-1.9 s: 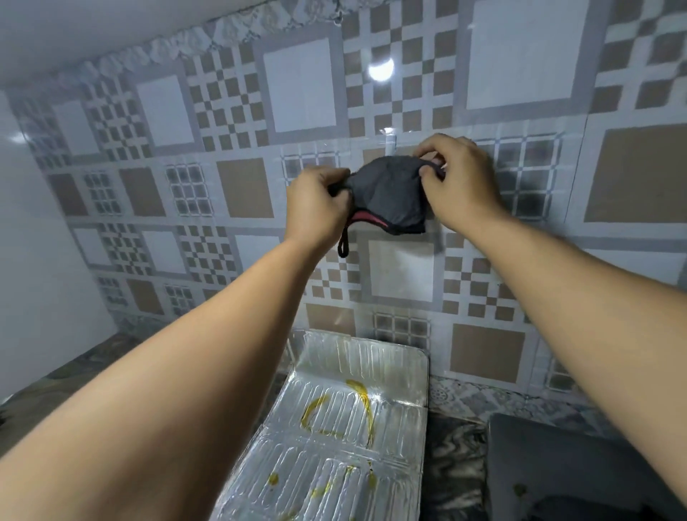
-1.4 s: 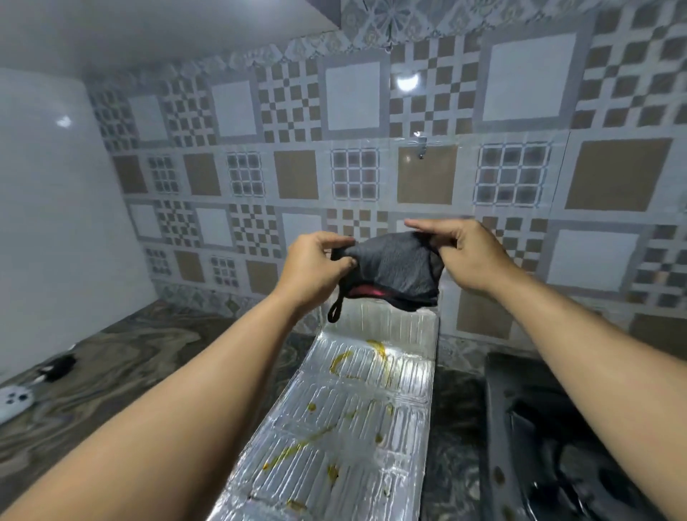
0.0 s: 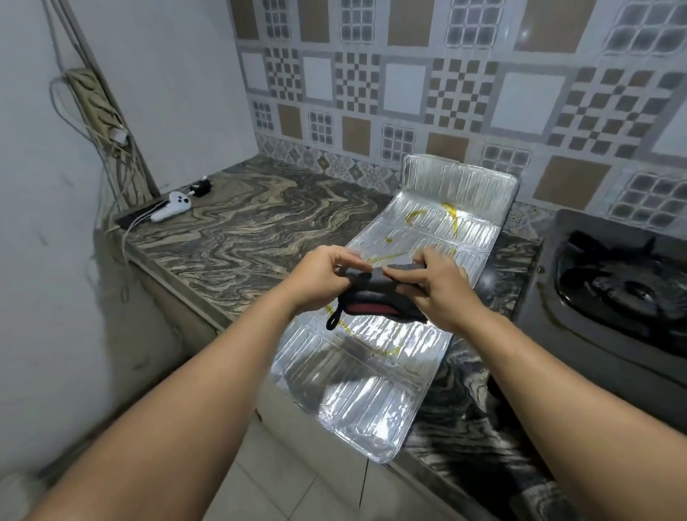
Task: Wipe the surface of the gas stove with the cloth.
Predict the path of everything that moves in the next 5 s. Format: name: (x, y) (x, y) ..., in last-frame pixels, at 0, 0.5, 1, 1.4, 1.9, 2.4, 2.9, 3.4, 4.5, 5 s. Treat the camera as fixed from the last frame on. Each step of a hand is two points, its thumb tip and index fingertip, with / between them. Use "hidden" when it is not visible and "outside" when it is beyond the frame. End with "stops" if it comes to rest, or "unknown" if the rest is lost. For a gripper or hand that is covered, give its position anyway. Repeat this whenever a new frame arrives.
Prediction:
dark grey cloth with red lining: (376, 293) (411, 287) (491, 274) (591, 230) (648, 200) (612, 226) (588, 222) (581, 223) (667, 245) (684, 251)
left hand: (347, 282)/(370, 270) (380, 274)/(395, 265) (465, 262)/(478, 251) (556, 216)/(575, 202) (611, 189)/(623, 178) (573, 215)/(581, 209) (557, 228)/(568, 227) (558, 230)/(570, 224) (592, 229)/(587, 210) (611, 236)/(619, 223)
right hand: (397, 287)/(384, 266) (434, 277)/(420, 265) (527, 274)/(515, 249) (631, 222)/(629, 199) (681, 188)/(676, 174) (639, 217)/(633, 205) (594, 221)/(585, 213) (582, 225)/(578, 214) (669, 244)/(670, 230) (682, 250)/(686, 238)

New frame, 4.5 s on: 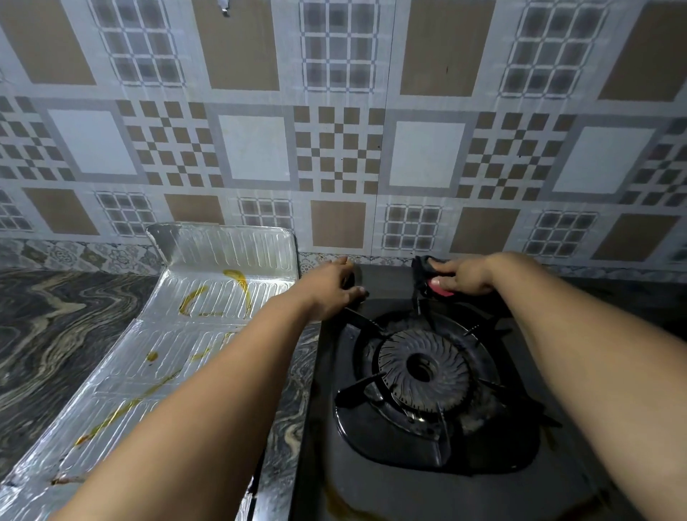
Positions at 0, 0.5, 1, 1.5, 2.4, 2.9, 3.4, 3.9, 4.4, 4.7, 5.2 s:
dark grey cloth with red lining: (432, 278) (445, 281) (510, 288) (572, 291) (581, 291) (577, 291) (585, 289) (565, 280) (597, 286) (638, 286) (679, 285)
left hand: (365, 287)/(356, 261) (385, 288)/(388, 266) (383, 290)/(386, 268) (381, 290)/(387, 273) (471, 276)/(463, 260) (549, 301)/(544, 295) (538, 297)/(537, 288) (543, 304)/(534, 291) (547, 302)/(538, 275) stops
right hand: (432, 281)/(430, 260) (443, 285)/(443, 265) (512, 292)/(507, 278) (578, 295)/(572, 284) (601, 302)/(582, 281) (596, 307)/(577, 282) (601, 300)/(590, 288) (567, 291)/(554, 270) (607, 296)/(586, 272) (650, 299)/(629, 275) (686, 295)/(676, 276)

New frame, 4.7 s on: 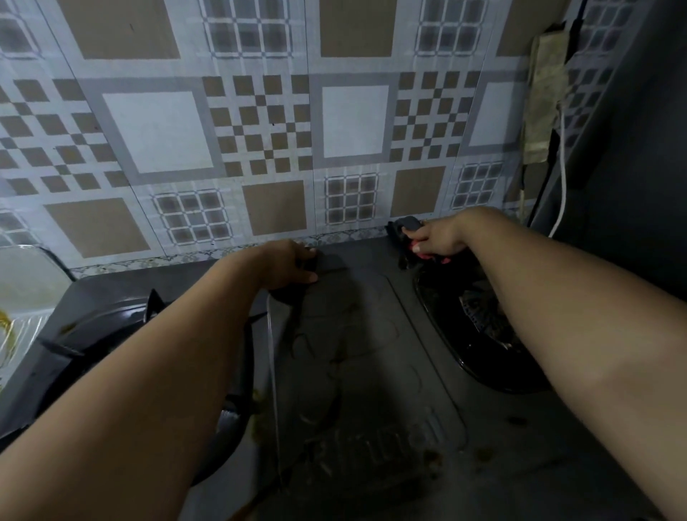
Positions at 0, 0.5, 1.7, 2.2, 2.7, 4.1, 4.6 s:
dark grey cloth with red lining: (408, 238) (443, 230) (499, 231) (485, 182) (308, 239) (355, 308) (274, 368)
left hand: (315, 276)/(316, 248) (314, 273)/(316, 245) (314, 274)/(314, 245) (296, 270)/(304, 259) (251, 291)/(259, 276) (252, 290)/(262, 264) (253, 292)/(263, 268)
right hand: (414, 249)/(404, 229) (445, 238)/(443, 222) (506, 232)/(499, 226) (492, 184)/(492, 158) (310, 248)/(306, 216) (350, 322)/(357, 296) (266, 397)/(267, 355)

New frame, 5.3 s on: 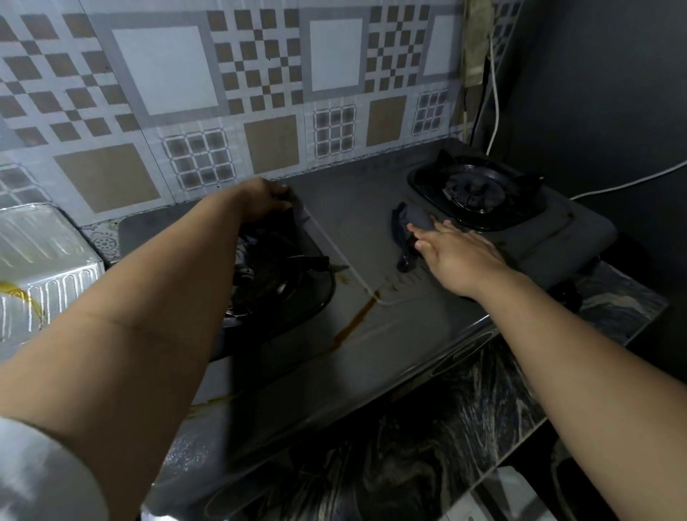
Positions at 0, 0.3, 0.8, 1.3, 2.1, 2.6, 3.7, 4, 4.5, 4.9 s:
dark grey cloth with red lining: (415, 229) (434, 236) (400, 258) (363, 274) (361, 283) (361, 301) (192, 409) (144, 403) (111, 336) (116, 352)
left hand: (287, 204)/(285, 187) (287, 204)/(286, 188) (286, 203)/(287, 189) (285, 202)/(284, 192) (156, 325)/(136, 298) (211, 481)/(164, 403) (213, 494)/(135, 412) (218, 484)/(140, 413) (213, 489)/(132, 415) (213, 486)/(152, 414)
right hand: (419, 240)/(409, 222) (436, 251)/(429, 232) (401, 274)/(388, 251) (360, 295)/(345, 269) (364, 294)/(351, 276) (362, 320)/(350, 289) (213, 439)/(176, 411) (159, 424)/(118, 401) (120, 353)/(109, 331) (116, 375)/(127, 343)

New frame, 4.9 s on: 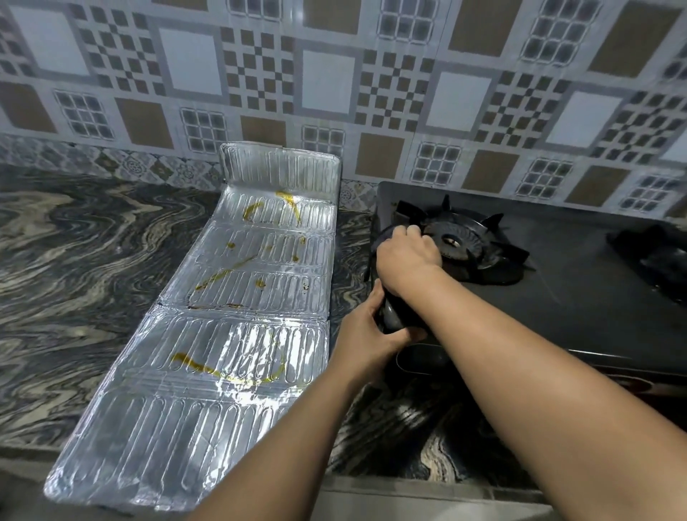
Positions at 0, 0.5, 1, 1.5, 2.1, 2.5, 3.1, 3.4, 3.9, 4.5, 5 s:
dark grey cloth with red lining: (386, 243) (439, 278) (482, 291) (560, 298) (673, 287) (651, 302) outside outside outside outside outside
left hand: (421, 335)/(396, 282) (426, 336)/(405, 288) (427, 332)/(410, 288) (549, 338)/(530, 286) (640, 359)/(599, 321) (646, 357)/(600, 306) (665, 359)/(610, 296) (670, 359)/(603, 297) (663, 359)/(603, 297) (665, 359)/(610, 296) (667, 359)/(614, 297)
right hand: (386, 253)/(387, 243) (434, 290)/(436, 286) (485, 302)/(481, 290) (582, 304)/(573, 284) (680, 293)/(669, 276) (658, 313)/(640, 295) outside outside outside outside outside

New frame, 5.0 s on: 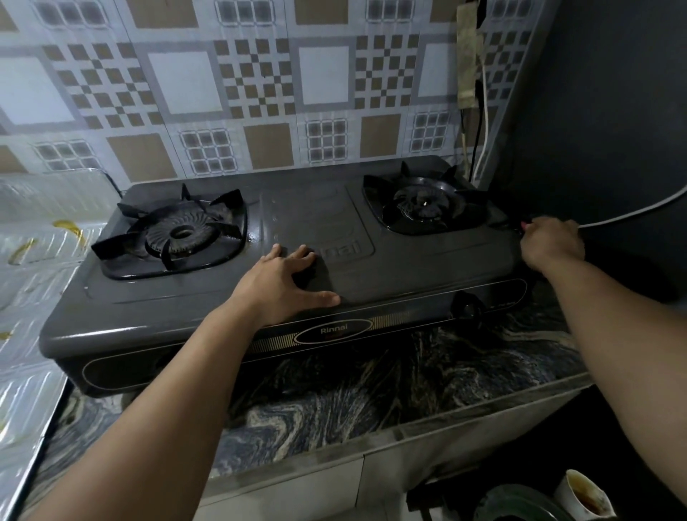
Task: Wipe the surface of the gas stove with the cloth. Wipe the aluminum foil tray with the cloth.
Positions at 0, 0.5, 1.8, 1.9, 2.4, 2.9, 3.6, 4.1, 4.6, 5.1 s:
dark grey cloth with red lining: (521, 223) (500, 188) outside outside outside outside outside outside outside outside
left hand: (339, 297)/(315, 248) (340, 293)/(313, 255) outside outside outside outside outside outside outside outside
right hand: (533, 226)/(534, 227) (510, 189)/(506, 182) outside outside outside outside/(3, 390) outside/(8, 403) outside outside outside

